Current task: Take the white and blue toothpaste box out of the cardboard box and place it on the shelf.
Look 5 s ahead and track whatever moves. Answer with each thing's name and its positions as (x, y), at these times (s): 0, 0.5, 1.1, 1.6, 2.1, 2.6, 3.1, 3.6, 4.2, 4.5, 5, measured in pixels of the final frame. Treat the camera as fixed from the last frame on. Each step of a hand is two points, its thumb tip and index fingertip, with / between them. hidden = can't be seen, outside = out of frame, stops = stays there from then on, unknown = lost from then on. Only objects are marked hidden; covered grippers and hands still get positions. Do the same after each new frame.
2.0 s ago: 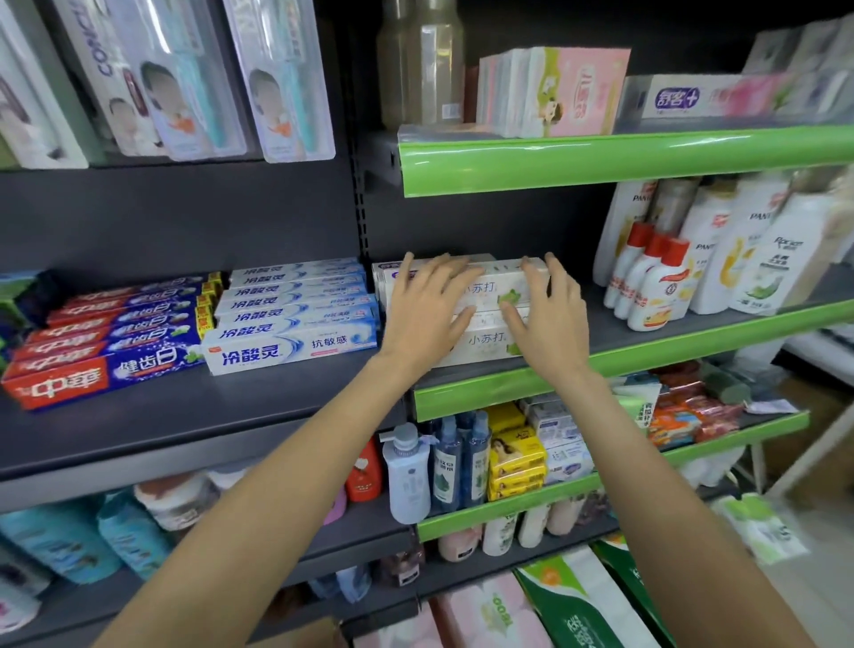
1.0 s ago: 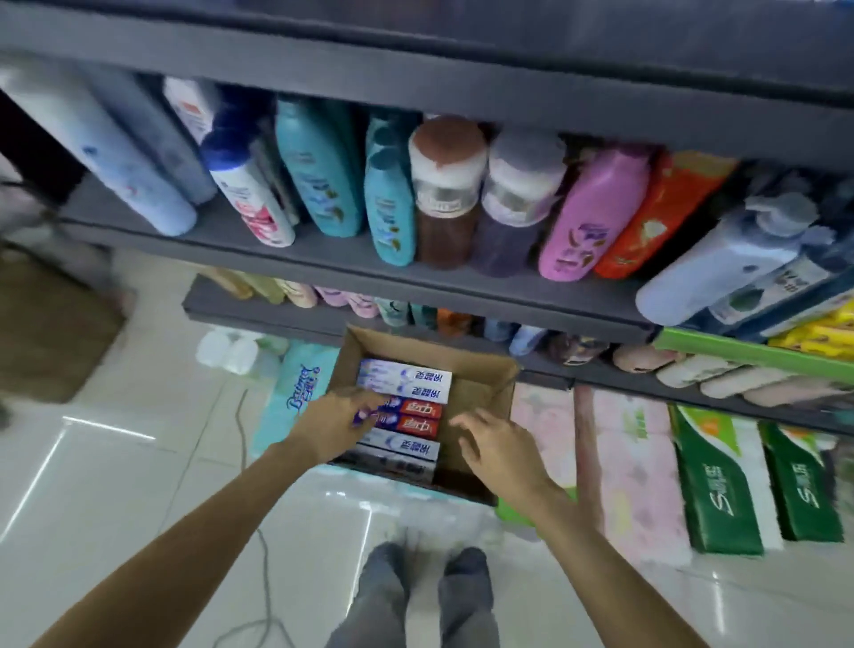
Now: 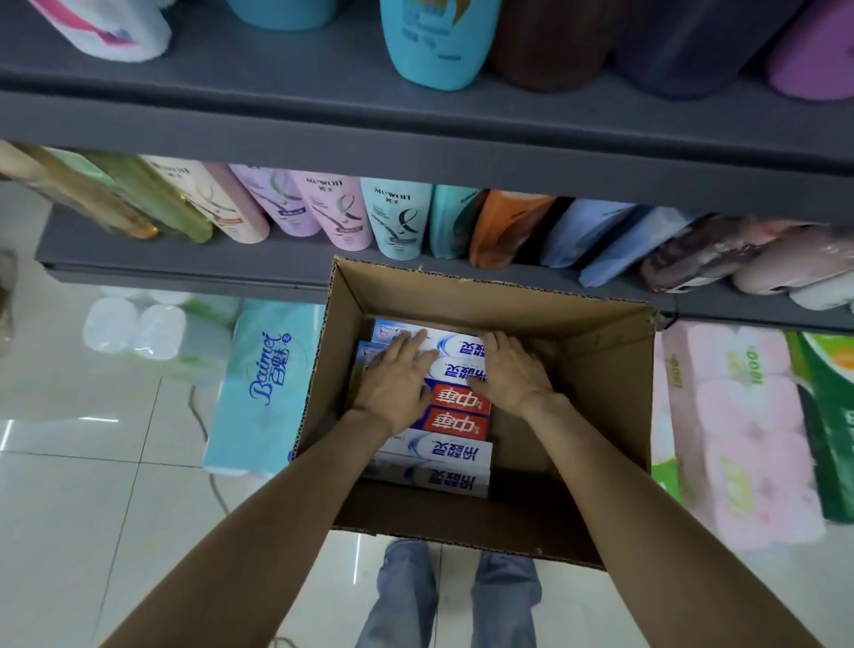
white and blue toothpaste box: (432, 339) (452, 339) (437, 353) (454, 349) hidden hidden hidden hidden hidden hidden hidden
white and blue toothpaste box: (440, 369) (440, 369) (462, 369) (711, 395) hidden hidden hidden hidden hidden hidden hidden
left hand: (431, 381)/(437, 340) (435, 366)/(440, 332) (429, 371)/(414, 336) (461, 365)/(443, 336) unknown
right hand: (463, 376)/(479, 331) (487, 369)/(491, 323) (488, 373)/(500, 344) (749, 363)/(791, 332) unknown

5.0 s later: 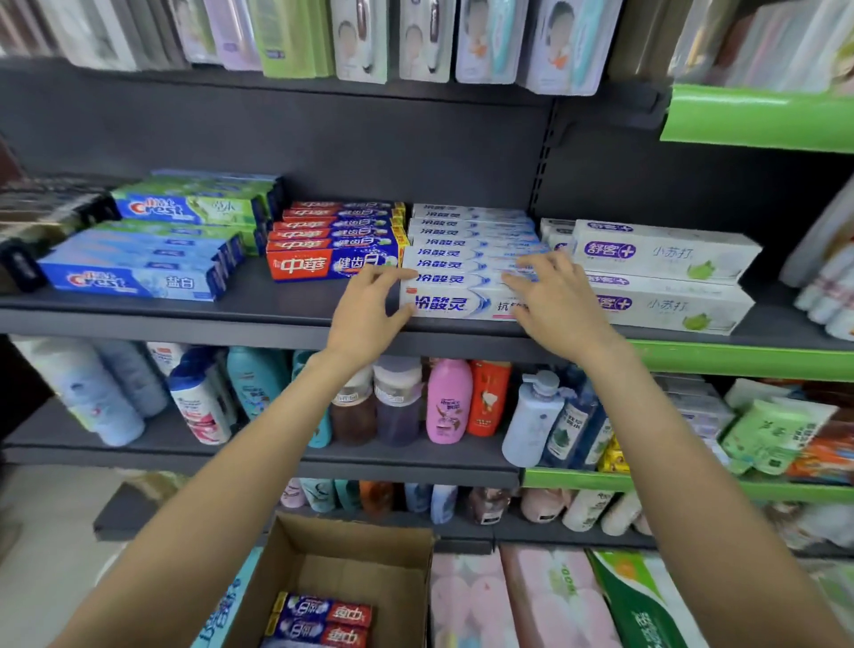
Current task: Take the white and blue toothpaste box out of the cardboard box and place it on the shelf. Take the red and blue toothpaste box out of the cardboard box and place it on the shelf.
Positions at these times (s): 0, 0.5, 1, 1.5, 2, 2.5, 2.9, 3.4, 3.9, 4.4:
red and blue toothpaste box: (323, 611) (323, 611) (323, 611) (332, 610) (336, 579) (342, 570) (284, 551) (204, 432) (251, 299) (294, 205)
red and blue toothpaste box: (318, 633) (318, 633) (318, 633) (332, 630) (339, 598) (342, 596) (360, 538) (364, 494) (377, 375) (403, 330)
left hand: (411, 301)/(412, 268) (329, 434)/(338, 421) (297, 611)/(306, 579) (332, 623)/(336, 583) (335, 596)/(335, 559) (342, 573)/(350, 545) (280, 531)/(294, 530) (225, 440)/(222, 394) (236, 275)/(282, 293) (309, 218)/(288, 189)
right hand: (522, 302)/(512, 273) (410, 471)/(399, 460) (344, 624)/(348, 593) (345, 643)/(354, 591) (372, 612)/(377, 575) (357, 606)/(375, 579) (388, 508)/(413, 501) (391, 400)/(389, 402) (393, 276)/(393, 277) (414, 224)/(419, 233)

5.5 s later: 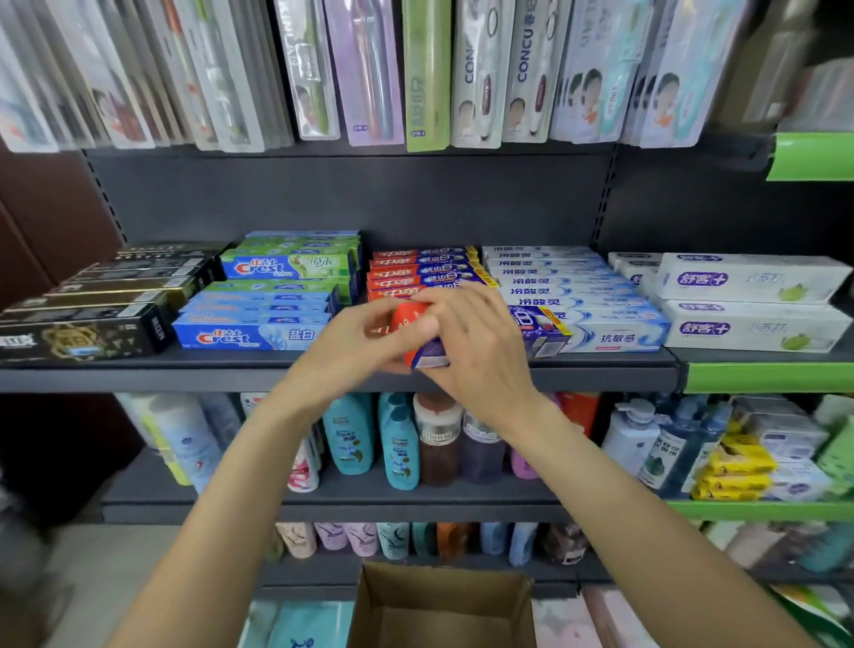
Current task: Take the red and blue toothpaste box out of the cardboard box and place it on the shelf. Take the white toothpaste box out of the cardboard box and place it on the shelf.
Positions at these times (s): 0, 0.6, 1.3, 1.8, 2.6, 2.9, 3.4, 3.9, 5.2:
red and blue toothpaste box: (483, 334) (411, 335) stops
white toothpaste box with blue lettering: outside outside outside outside outside (418, 639) (436, 556) (462, 493) (532, 337)
white toothpaste box with blue lettering: outside outside outside outside outside outside (453, 589) (489, 523) (575, 249)
left hand: (445, 318)/(442, 317) (361, 372)/(361, 314) (359, 368)/(359, 345) outside/(339, 619) outside outside/(373, 618) (442, 633)/(419, 577) (492, 591)/(456, 515) (510, 365)/(498, 314)
right hand: (411, 330)/(426, 313) (443, 350)/(435, 303) (469, 392)/(466, 373) outside outside outside/(427, 625) (481, 568)/(503, 528) (468, 531)/(491, 516) (585, 272)/(585, 237)

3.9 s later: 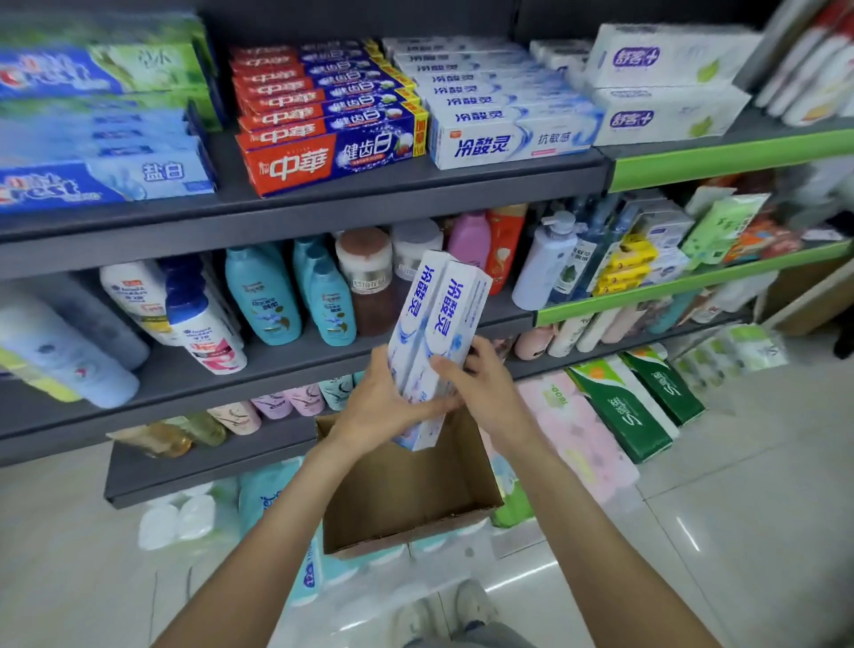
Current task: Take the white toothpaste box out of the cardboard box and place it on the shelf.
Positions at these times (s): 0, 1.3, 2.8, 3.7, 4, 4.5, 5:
white toothpaste box with blue lettering: (416, 327) (480, 135) (507, 56) (479, 63) stops
white toothpaste box with blue lettering: (447, 347) (522, 7) (480, 34) stops
white toothpaste box with purple logo and green fruit: (674, 56) (674, 56) (674, 56) (674, 56) (674, 56) (661, 58) (635, 43)
left hand: (463, 399)/(412, 349) (461, 170)/(436, 107) (527, 36)/(519, 58) (413, 102)/(403, 81) (584, 91)/(578, 49) (629, 119)/(641, 21) (617, 97)/(601, 43)
right hand: (430, 358)/(447, 342) (531, 44)/outside (512, 96)/(502, 43) (505, 50)/(493, 18) (665, 85)/(656, 65) (689, 118)/(735, 8) (672, 92)/(686, 16)

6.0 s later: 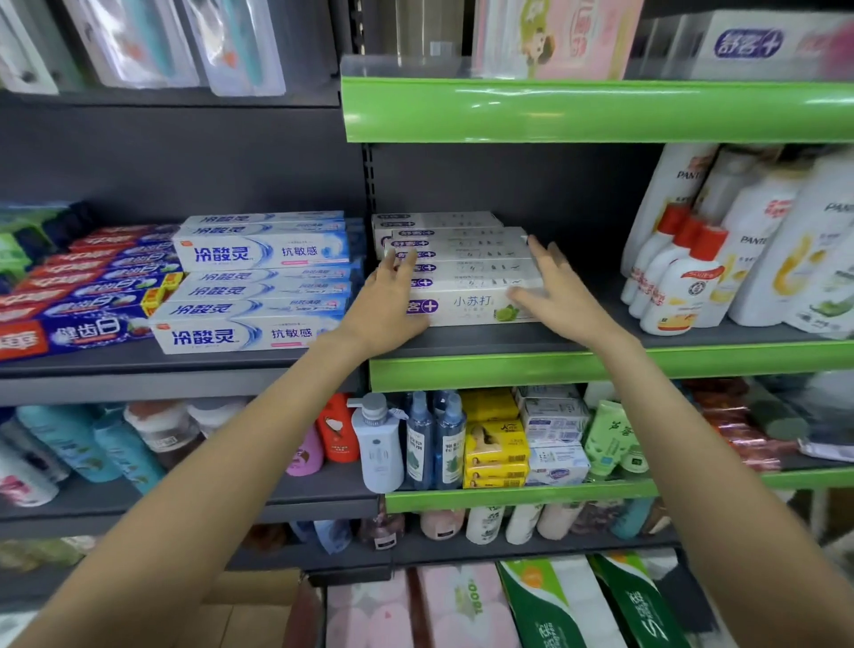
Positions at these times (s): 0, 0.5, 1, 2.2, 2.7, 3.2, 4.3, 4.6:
white toothpaste box with purple logo and green fruit: (456, 250) (449, 245) (450, 242) (443, 239) (444, 240) (455, 240) stops
left hand: (429, 317)/(410, 246) (449, 309)/(422, 244) (423, 241)/(414, 217) (467, 308)/(442, 241) (468, 306)/(440, 240) (459, 273)/(435, 242) (445, 245)/(404, 221) (443, 242)/(407, 215)
right hand: (505, 292)/(526, 235) (486, 238)/(508, 214) (472, 248)/(490, 227) (447, 226)/(450, 209) (456, 222)/(465, 211) (493, 236)/(499, 225) (478, 239)/(489, 219) (478, 240)/(488, 219)

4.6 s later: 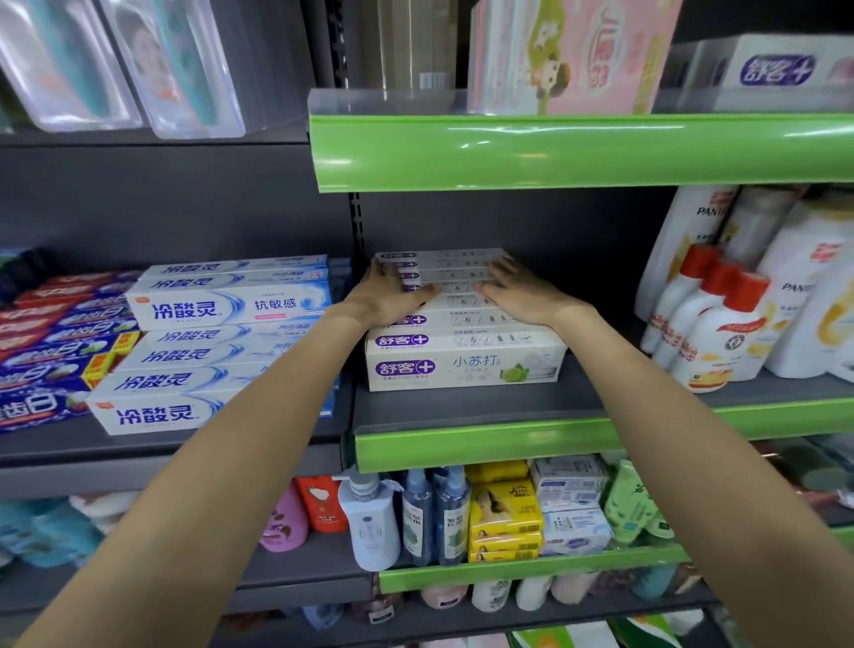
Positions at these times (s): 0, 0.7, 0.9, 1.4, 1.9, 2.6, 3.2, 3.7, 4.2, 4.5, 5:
white toothpaste box with blue lettering: (228, 303) (228, 303) (228, 303) (228, 303) (224, 303) (285, 263) (268, 264) (266, 262) (267, 263) (260, 262) (237, 264)
white toothpaste box with blue lettering: (229, 279) (229, 279) (229, 279) (229, 279) (229, 279) (262, 243) stops
left hand: (439, 287)/(399, 256) (436, 357)/(431, 306) (434, 359)/(432, 315) (179, 418)/(184, 360) (181, 405)/(197, 349) (181, 406)/(199, 353) (145, 351)/(181, 317) (221, 304)/(202, 253) (229, 301)/(204, 258) (226, 303)/(202, 261) (169, 425)/(213, 327)
right hand: (477, 283)/(487, 258) (538, 348)/(541, 308) (539, 349)/(542, 309) (275, 407)/(285, 350) (251, 342)/(291, 276) (283, 266)/(267, 231) (306, 252)/(313, 210) (300, 292)/(323, 280) (298, 292)/(329, 265) (294, 291)/(327, 265) (271, 323)/(323, 289)

